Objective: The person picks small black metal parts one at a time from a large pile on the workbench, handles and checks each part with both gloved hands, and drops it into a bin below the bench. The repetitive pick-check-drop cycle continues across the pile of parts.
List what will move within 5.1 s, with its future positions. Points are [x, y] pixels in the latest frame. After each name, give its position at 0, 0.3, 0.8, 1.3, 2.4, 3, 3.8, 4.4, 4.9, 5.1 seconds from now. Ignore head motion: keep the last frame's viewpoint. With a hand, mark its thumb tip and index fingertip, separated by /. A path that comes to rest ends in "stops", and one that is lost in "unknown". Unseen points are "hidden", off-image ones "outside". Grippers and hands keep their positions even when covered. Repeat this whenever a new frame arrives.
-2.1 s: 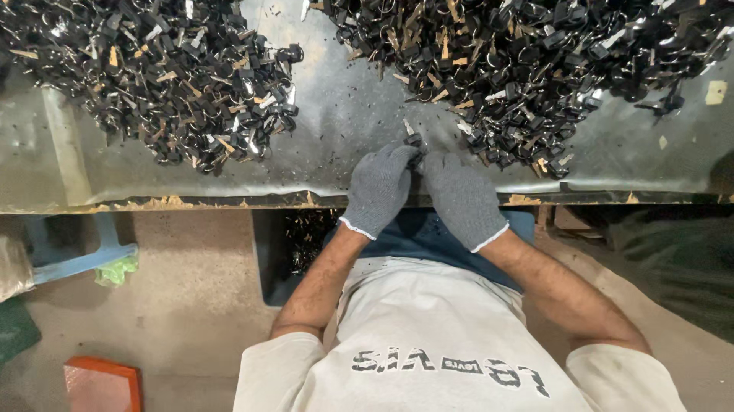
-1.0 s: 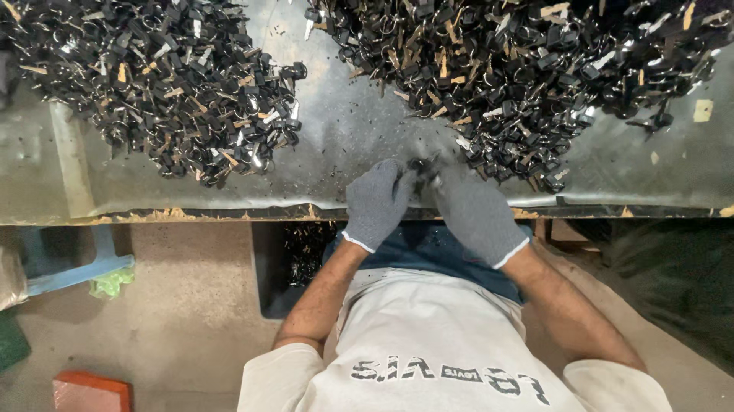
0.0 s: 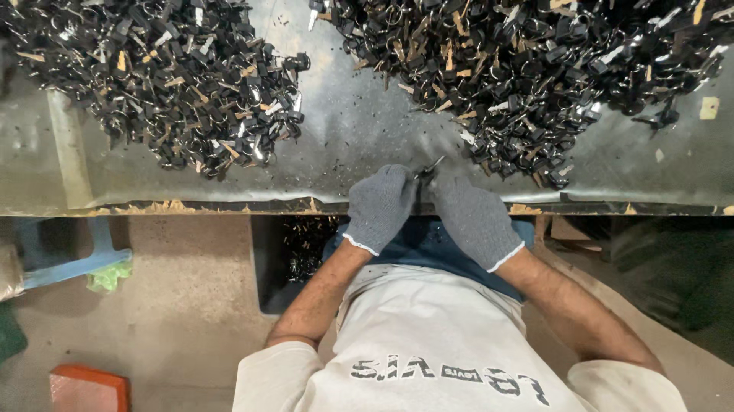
black-headed keys on a ring: [425, 174] [424, 174] [425, 173] [423, 173] [427, 162] [426, 158] [427, 167] hidden hidden hidden
black-headed keys on a ring: hidden hidden hidden hidden hidden hidden hidden [425, 105] [422, 152] [430, 153]
small metal trimming blade: [431, 182] [428, 185] [439, 176] [447, 174] [437, 169] [435, 172] [434, 176] [436, 174] [440, 180] [436, 163]
left hand: [412, 185]/[405, 181] [415, 189]/[411, 184] [414, 184]/[409, 181] [404, 180]/[398, 169] [410, 178]/[413, 166] [412, 182]/[419, 161] [421, 188]/[414, 188] [426, 110]/[420, 96] [417, 170]/[415, 151] [416, 173]/[416, 162]
right hand: [440, 199]/[444, 176] [424, 198]/[431, 181] [443, 190]/[453, 175] [440, 186]/[449, 167] [433, 186]/[438, 157] [435, 182]/[445, 169] [428, 199]/[437, 181] [436, 190]/[448, 176] [439, 190]/[447, 168] [436, 179]/[445, 151]

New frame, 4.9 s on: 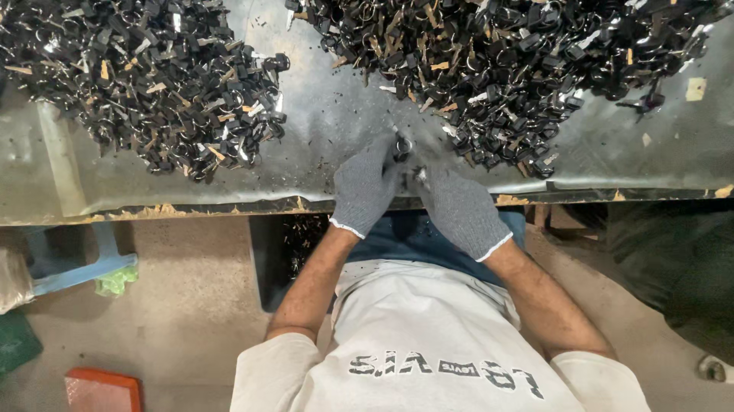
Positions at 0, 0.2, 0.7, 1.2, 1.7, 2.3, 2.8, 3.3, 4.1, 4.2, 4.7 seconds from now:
black-headed keys on a ring: [401, 147] [410, 147] [401, 141] [403, 143] [406, 151] [405, 147] [408, 160] [420, 154] [413, 152] [412, 151] [409, 148]
small metal trimming blade: [421, 174] [416, 158] [410, 159] hidden hidden [418, 154] [410, 176] [433, 161] [429, 156] [426, 155] [415, 151]
left hand: [397, 165]/[394, 146] [396, 168]/[396, 157] [393, 165]/[394, 153] [395, 166]/[399, 155] [395, 171]/[400, 159] [396, 175]/[393, 151] [403, 182]/[394, 184] [413, 164]/[412, 149] [399, 170]/[398, 159] [400, 170]/[402, 159] [397, 174]/[405, 153]
right hand: [420, 184]/[427, 162] [417, 173]/[426, 145] [414, 175]/[417, 142] [419, 167]/[428, 167] [423, 163]/[427, 151] [420, 170]/[430, 139] [407, 186]/[415, 168] [433, 176]/[445, 170] [421, 174]/[432, 152] [426, 166]/[435, 152] [415, 183]/[423, 170]

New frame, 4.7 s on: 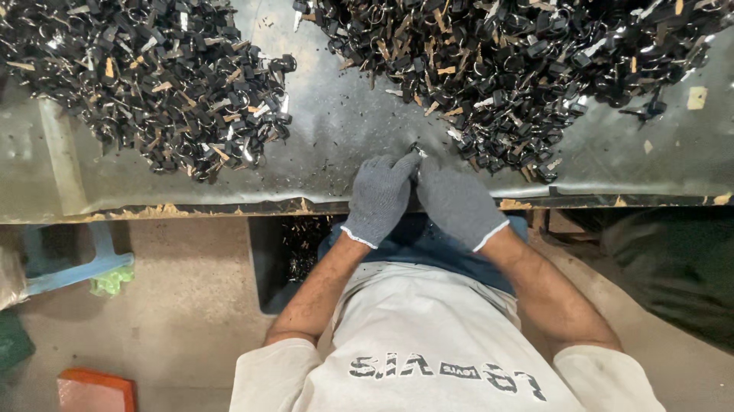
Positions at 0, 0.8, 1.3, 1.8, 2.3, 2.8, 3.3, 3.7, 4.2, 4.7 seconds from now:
black-headed keys on a ring: [415, 151] [325, 117] hidden hidden hidden hidden hidden hidden hidden hidden
black-headed keys on a ring: hidden hidden [442, 162] [413, 157] [415, 159] [409, 158] [407, 140] [409, 139] [431, 152] [412, 147]
small metal trimming blade: [421, 154] [425, 183] [423, 175] [421, 167] [428, 164] [434, 181] [432, 179] [435, 180] [434, 165] [422, 171]
left hand: [403, 177]/[412, 156] [353, 147]/[351, 147] [422, 167]/[428, 154] [405, 174]/[403, 161] [398, 173]/[401, 157] [410, 173]/[397, 138] [410, 167]/[416, 147] [414, 160]/[424, 139] [417, 170]/[428, 157] [409, 171]/[396, 158]
right hand: [421, 186]/[429, 173] [420, 196]/[425, 147] [437, 198]/[441, 189] [419, 185]/[427, 167] [430, 177]/[436, 153] [433, 193]/[439, 160] [430, 196]/[439, 161] [434, 195]/[446, 155] [440, 183]/[450, 166] [420, 187]/[429, 174]

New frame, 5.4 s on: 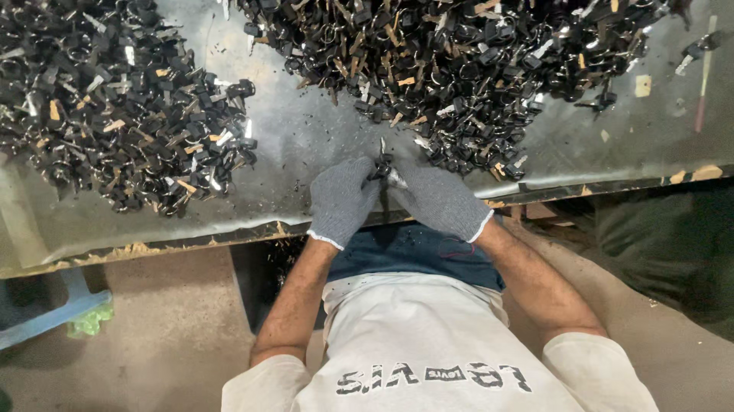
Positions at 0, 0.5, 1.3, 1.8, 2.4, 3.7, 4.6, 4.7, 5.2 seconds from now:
small metal trimming blade: [395, 177] hidden hidden hidden [397, 188] [401, 169] [389, 194] [395, 184] [394, 183]
left hand: [378, 183]/[368, 176] [372, 184]/[372, 177] [375, 189]/[375, 181] [369, 190]/[374, 172] [370, 195]/[367, 189] [374, 193]/[372, 176] [380, 202]/[374, 202] [380, 203]/[374, 202] [373, 136]/[367, 114]
right hand: [396, 193]/[398, 170] [397, 184]/[400, 176] [402, 184]/[406, 174] [403, 196]/[403, 185] [400, 202]/[402, 186] [397, 183]/[409, 164] [391, 207]/[395, 193] [396, 200]/[405, 181] [402, 196]/[410, 181]

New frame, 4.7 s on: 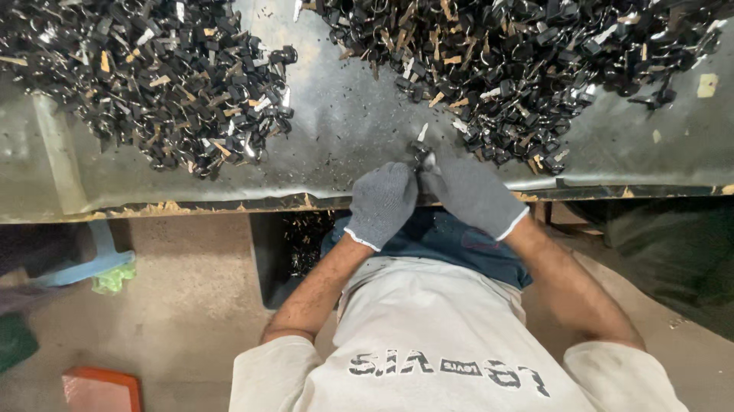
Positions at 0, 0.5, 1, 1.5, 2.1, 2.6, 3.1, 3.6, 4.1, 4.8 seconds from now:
black-headed keys on a ring: hidden hidden [425, 141] [412, 137] [416, 142] [421, 144] [422, 141] [424, 160] [425, 156] [424, 140]
small metal trimming blade: [429, 164] [428, 163] [435, 166] [428, 158] hidden hidden hidden hidden [431, 181] [428, 159]
left hand: [412, 182]/[406, 180] [415, 110]/[412, 87] [416, 165]/[404, 156] [410, 160]/[407, 153] [407, 163]/[410, 144] [408, 167]/[413, 153] [405, 168]/[416, 149] [410, 174]/[402, 172] [410, 173]/[402, 175] [415, 161]/[417, 152]
right hand: [429, 181]/[440, 162] [435, 177]/[445, 162] [431, 181]/[435, 156] [427, 170]/[436, 145] [431, 170]/[431, 148] [429, 169]/[433, 149] [422, 179]/[430, 156] [444, 184]/[448, 170] [432, 193]/[440, 172] [432, 168]/[444, 163]

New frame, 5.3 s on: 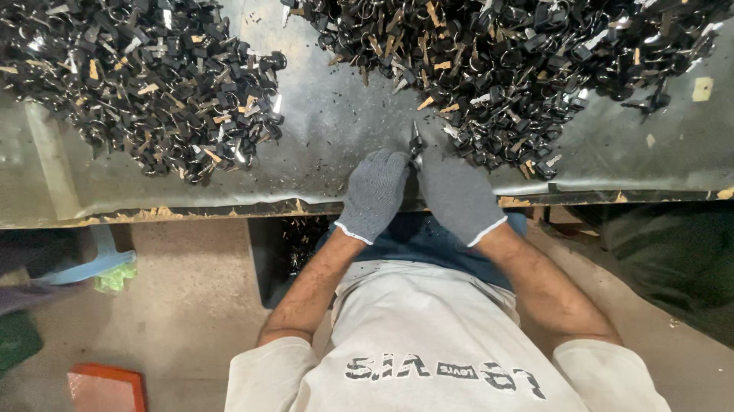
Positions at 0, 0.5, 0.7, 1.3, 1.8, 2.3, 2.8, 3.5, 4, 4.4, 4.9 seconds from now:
black-headed keys on a ring: [416, 144] [416, 147] [423, 162] hidden hidden hidden hidden hidden hidden hidden hidden
black-headed keys on a ring: hidden hidden hidden [396, 131] [413, 151] [413, 155] [411, 152] [406, 158] [409, 161] [407, 156] [406, 152]
small metal trimming blade: [419, 160] [426, 155] [429, 177] [415, 175] [440, 168] [421, 164] [421, 167] [421, 170] [422, 165] [413, 162] [416, 189]
left hand: [403, 171]/[405, 154] [401, 175]/[400, 155] [400, 179]/[396, 176] [404, 121]/[398, 105] [404, 169]/[400, 138] [399, 171]/[400, 161] [396, 177]/[401, 163] [397, 176]/[391, 144] [395, 181]/[398, 167] [395, 178]/[399, 165] [389, 165]/[388, 152]
right hand: [425, 174]/[433, 166] [422, 171]/[436, 139] [433, 189]/[440, 179] [419, 191]/[425, 167] [435, 181]/[447, 159] [425, 179]/[430, 164] [428, 180]/[428, 166] [425, 184]/[435, 167] [420, 180]/[429, 160] [419, 179]/[422, 170] [418, 203]/[418, 162]

